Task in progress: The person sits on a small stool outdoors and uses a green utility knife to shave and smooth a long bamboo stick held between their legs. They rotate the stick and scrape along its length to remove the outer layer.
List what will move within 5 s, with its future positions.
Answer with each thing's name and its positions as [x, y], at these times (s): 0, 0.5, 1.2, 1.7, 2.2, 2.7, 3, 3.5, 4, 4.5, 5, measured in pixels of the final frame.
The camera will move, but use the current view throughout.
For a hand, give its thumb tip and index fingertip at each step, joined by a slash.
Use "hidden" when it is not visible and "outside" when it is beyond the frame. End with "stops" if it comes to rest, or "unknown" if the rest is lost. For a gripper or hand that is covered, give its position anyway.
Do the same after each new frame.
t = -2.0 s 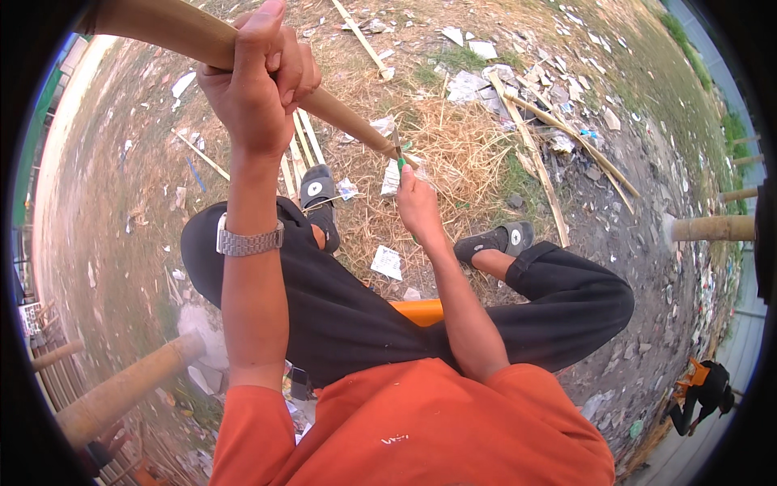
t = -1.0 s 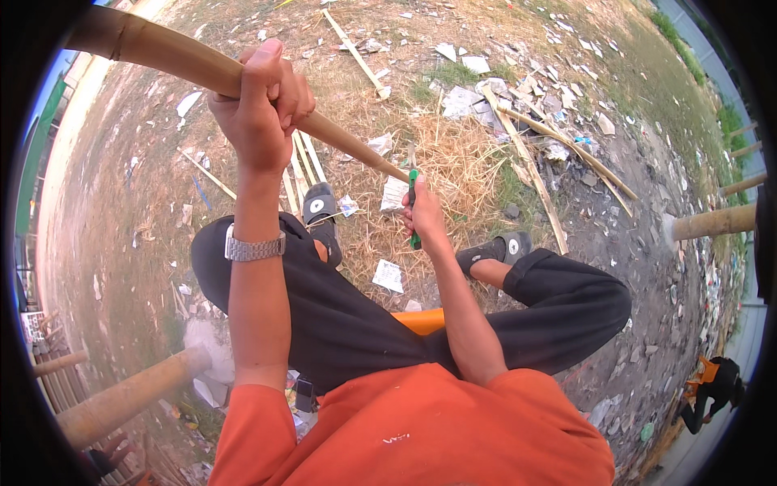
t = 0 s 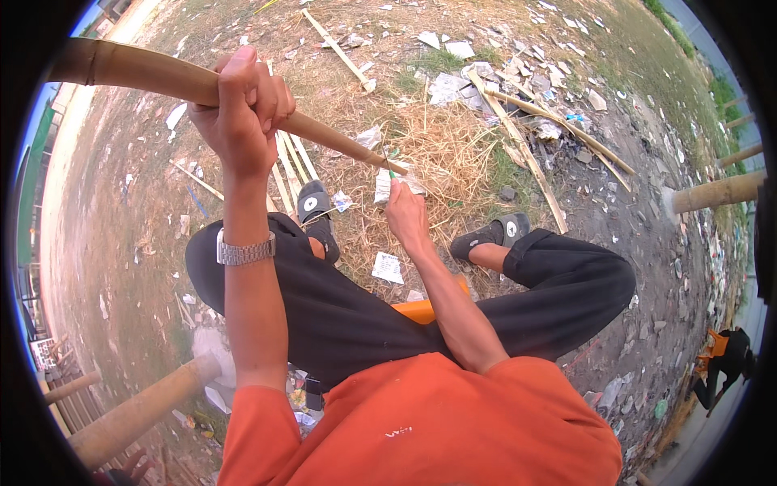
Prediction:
long split bamboo stick: [295, 123] [308, 126] [326, 94] [286, 48] [238, 38] [284, 5] [216, 95] [259, 160] [288, 160] [326, 150] [345, 155]
green utility knife: [392, 176] [405, 205] [400, 186] [423, 194] [402, 180] [421, 180] [417, 180] [406, 192] [409, 200] [402, 203] [401, 204]
left hand: [244, 55]/[239, 107] [258, 53]/[254, 103] [295, 4]/[289, 54] [322, 13]/[319, 67] [293, 22]/[292, 69] [334, 12]/[339, 59] [231, 49]/[245, 97] [202, 92]/[218, 155] [222, 88]/[229, 147] [259, 62]/[254, 120] [289, 54]/[275, 120]
right hand: [395, 184]/[396, 198] [407, 205]/[408, 219] [397, 192]/[402, 201] [422, 201]/[422, 204] [401, 187]/[408, 197] [416, 195]/[426, 184] [416, 187]/[421, 183] [409, 204]/[417, 205] [410, 214]/[416, 216] [402, 212]/[409, 219] [400, 214]/[406, 220]

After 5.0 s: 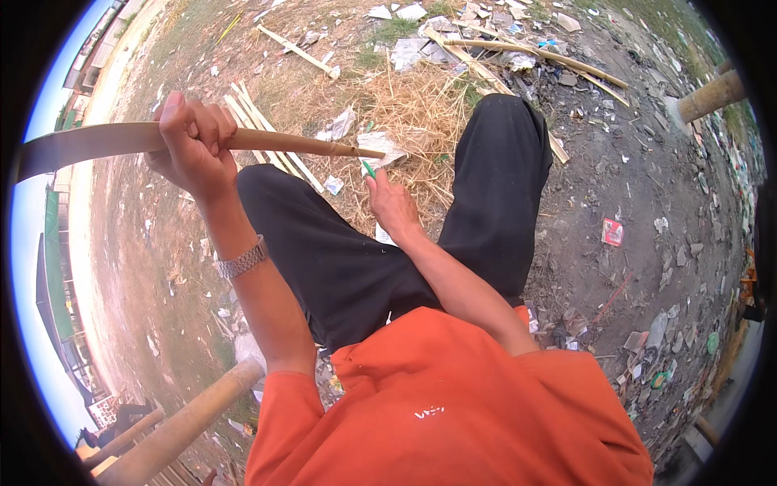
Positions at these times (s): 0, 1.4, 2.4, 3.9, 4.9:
long split bamboo stick: [240, 139] [222, 164] [215, 126] [227, 130] [207, 130]
green utility knife: [369, 169] [369, 168] [376, 167] [391, 165] [334, 149]
left hand: [174, 93]/[183, 136] [155, 139]/[170, 177] [153, 98]/[162, 128] [139, 116]/[152, 144] [139, 107]/[156, 126]
right hand: [369, 178]/[380, 183] [370, 177]/[380, 182] [377, 170]/[385, 180] [396, 169]/[400, 181] [336, 150]/[346, 166]

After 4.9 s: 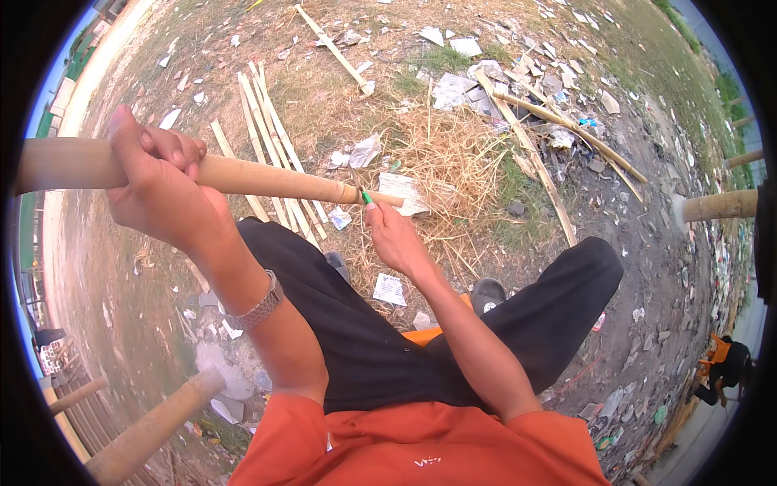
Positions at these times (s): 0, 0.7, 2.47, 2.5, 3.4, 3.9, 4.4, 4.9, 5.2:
long split bamboo stick: [231, 175] [228, 165] [535, 80] [542, 74] outside [142, 216] [239, 406] [285, 434] [293, 411]
green utility knife: [367, 198] [389, 213] [538, 104] [539, 97] [497, 104] [461, 226] [392, 267] [414, 276] [408, 295]
left hand: [123, 106]/[147, 149] [120, 105]/[155, 126] [396, 138]/[396, 166] [421, 166]/[405, 195] outside [34, 221]/[77, 131] outside/[167, 412] unknown
right hand: [372, 203]/[374, 220] [391, 222]/[382, 235] [637, 62]/[606, 60] [637, 51]/[606, 48] [506, 96]/[465, 103] [461, 238]/[446, 238] [392, 289]/[398, 273] [412, 293]/[413, 277] [407, 312]/[412, 302]

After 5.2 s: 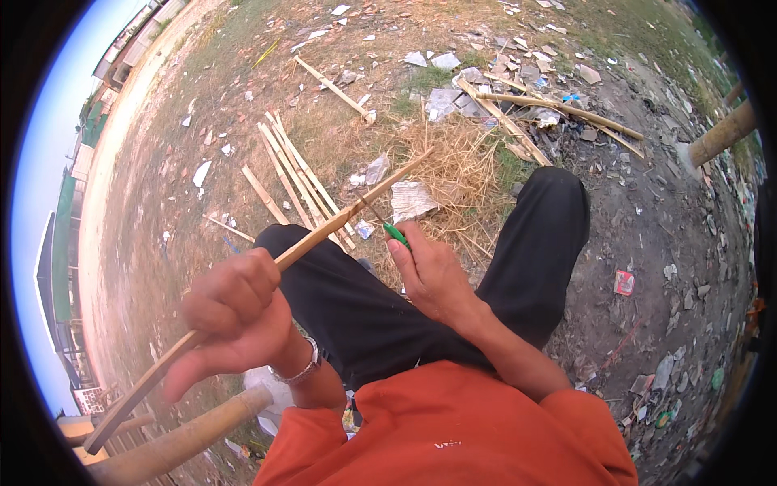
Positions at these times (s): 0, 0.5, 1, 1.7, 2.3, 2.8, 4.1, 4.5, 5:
long split bamboo stick: [291, 255] [313, 247] [297, 237] [300, 248] [305, 239] [284, 241] [268, 321] [236, 316] [280, 312]
green utility knife: [396, 233] [392, 228] [377, 211] [385, 212] [387, 215] [380, 208] [378, 245] [391, 242] [338, 273]
left hand: [170, 402]/[227, 329] [209, 381]/[273, 307] [201, 345]/[258, 288] [200, 363]/[263, 301] [202, 356]/[263, 296] [183, 348]/[235, 296] unknown
right hand: [396, 244]/[402, 241] [392, 240]/[403, 237] [384, 225]/[394, 220] [392, 209]/[397, 230] [386, 211]/[396, 230] [382, 209]/[390, 226] [378, 247]/[398, 270] [397, 241]/[407, 271] [346, 273]/[371, 298]

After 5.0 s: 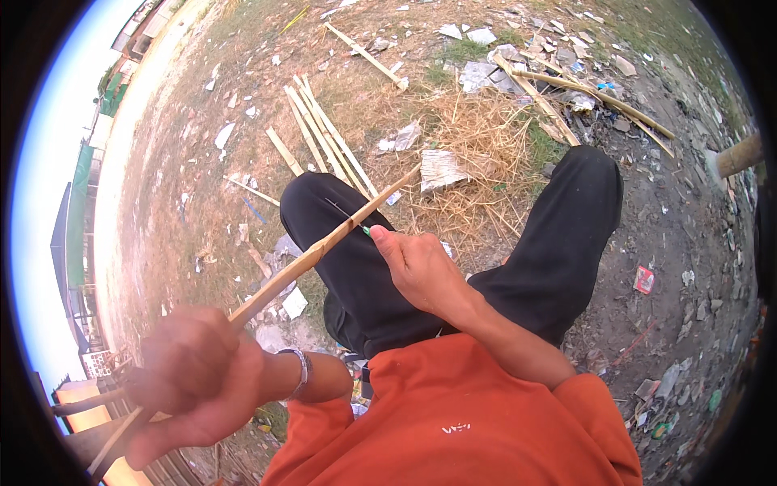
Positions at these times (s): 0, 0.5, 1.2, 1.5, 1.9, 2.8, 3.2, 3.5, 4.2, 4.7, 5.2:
long split bamboo stick: [303, 262] [318, 262] [297, 249] [283, 246] [283, 246] [287, 245] [290, 248] [291, 255] [298, 258] [291, 251] [281, 245]
green utility knife: [368, 231] [371, 233] [390, 207] [388, 204] [369, 211] [421, 188] [365, 212] [372, 216] [375, 218] [369, 218] [384, 205]
left hand: [142, 464]/[185, 402] [162, 453]/[215, 387] [139, 419]/[184, 364] [130, 399]/[174, 352] [127, 394]/[169, 349] [127, 402]/[169, 357] [134, 406]/[176, 360] [145, 413]/[184, 366] [153, 426]/[194, 377] [139, 408]/[178, 356] [122, 386]/[162, 341]
right hand: [378, 230]/[400, 261] [379, 237]/[397, 257] [394, 207]/[405, 229] [387, 208]/[397, 229] [373, 212]/[388, 228] [423, 183]/[427, 207] [371, 216]/[391, 235] [385, 217]/[403, 235] [383, 220]/[405, 240] [378, 222]/[401, 242] [387, 206]/[403, 227]

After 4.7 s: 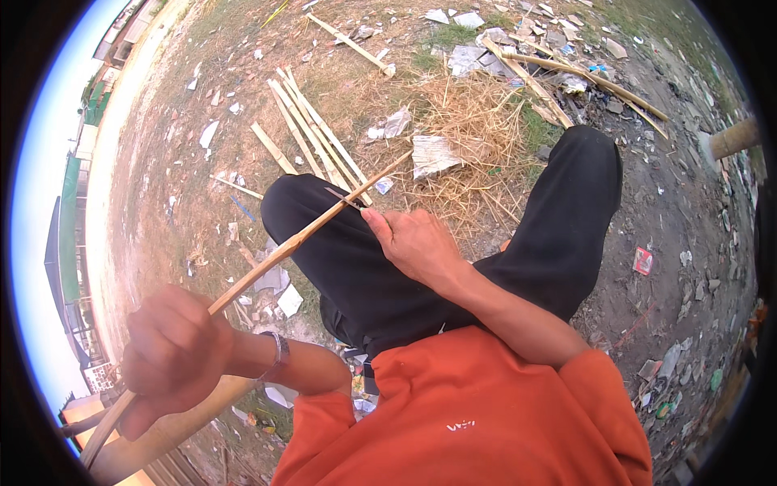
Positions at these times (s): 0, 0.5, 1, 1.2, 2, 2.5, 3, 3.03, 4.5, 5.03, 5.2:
long split bamboo stick: [282, 252] [270, 245] [259, 242] [259, 241] [258, 235] [262, 242] [278, 255] [280, 254] [250, 313] [236, 308] [240, 308]
green utility knife: [363, 209] [377, 194] [384, 185] [389, 182] [400, 176] [456, 173] [403, 170] [412, 169] [363, 213] [371, 207] [372, 214]
left hand: [136, 442]/[169, 379] [116, 418]/[151, 364] [107, 403]/[146, 356] [110, 402]/[148, 356] [102, 390]/[140, 349] [115, 402]/[155, 358] [139, 441]/[173, 386] [137, 439]/[172, 385] [164, 465]/[200, 392] [145, 445]/[187, 375] [146, 445]/[188, 375]
right hand: [373, 213]/[398, 232] [382, 195]/[399, 216] [384, 184]/[398, 208] [389, 180]/[403, 204] [402, 174]/[417, 195] [450, 170]/[463, 180] [406, 167]/[423, 185] [417, 168]/[434, 185] [375, 221]/[390, 239] [378, 220]/[393, 233] [384, 224]/[396, 235]

